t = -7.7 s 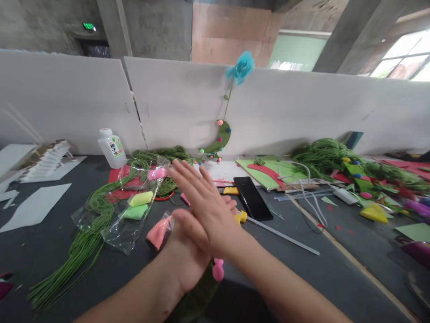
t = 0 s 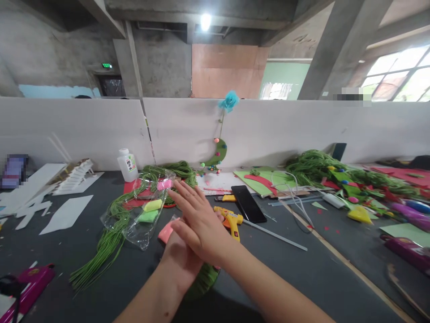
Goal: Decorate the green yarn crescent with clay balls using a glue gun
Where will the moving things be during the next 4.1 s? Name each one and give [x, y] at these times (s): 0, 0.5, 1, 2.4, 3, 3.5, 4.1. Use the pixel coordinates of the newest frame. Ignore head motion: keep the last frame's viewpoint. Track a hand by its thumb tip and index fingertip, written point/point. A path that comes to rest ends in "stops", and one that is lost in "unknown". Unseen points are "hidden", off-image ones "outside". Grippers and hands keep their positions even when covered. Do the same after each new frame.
peach clay ball: hidden hidden hidden hidden [193, 233] [187, 230] [186, 240]
left hand: [191, 207]/[196, 194] [175, 210]/[191, 198] [167, 206]/[176, 192] [178, 207]/[190, 198] [183, 215]/[196, 216] [187, 228]/[193, 231] [186, 241]/[189, 235]
right hand: [172, 225]/[171, 193] [157, 242]/[161, 201] [154, 260]/[156, 212] [160, 270]/[164, 219] [193, 240]/[188, 229] [221, 215]/[230, 223] [234, 225]/[239, 231]

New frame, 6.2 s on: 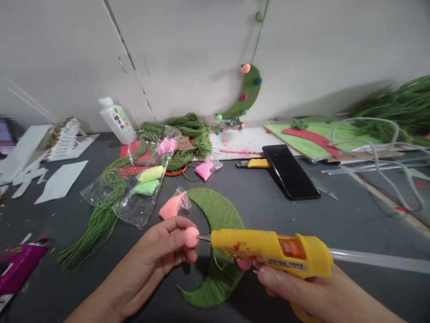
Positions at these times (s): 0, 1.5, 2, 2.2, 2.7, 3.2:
peach clay ball: [191, 237] [192, 238] [192, 238] [192, 239] [185, 228] [203, 282]
yellow hot glue gun: [272, 251] hidden hidden [275, 254] [271, 241] [242, 247]
left hand: [192, 232]/[196, 233] [192, 233]/[193, 235] [191, 233]/[194, 236] [192, 234]/[194, 238] [184, 224]/[187, 223] [201, 266]/[213, 271]

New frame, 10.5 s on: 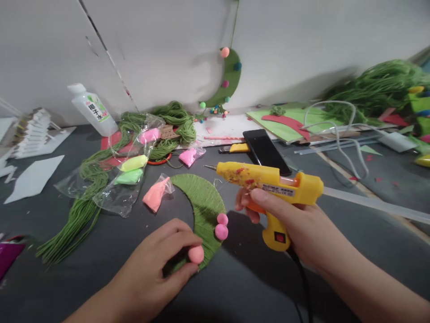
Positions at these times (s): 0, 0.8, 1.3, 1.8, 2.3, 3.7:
peach clay ball: [196, 254] [201, 262] [200, 259] [202, 260] [202, 258] hidden
left hand: [192, 257]/[204, 253] [194, 260]/[207, 266] [197, 268]/[207, 250] [198, 266]/[208, 253] [204, 258]/[208, 247] [184, 280]/[213, 259]
right hand: [247, 188]/[243, 205] [241, 192]/[240, 207] [243, 193]/[241, 207] [245, 194]/[240, 206] [243, 197]/[236, 207] [247, 197]/[253, 216]

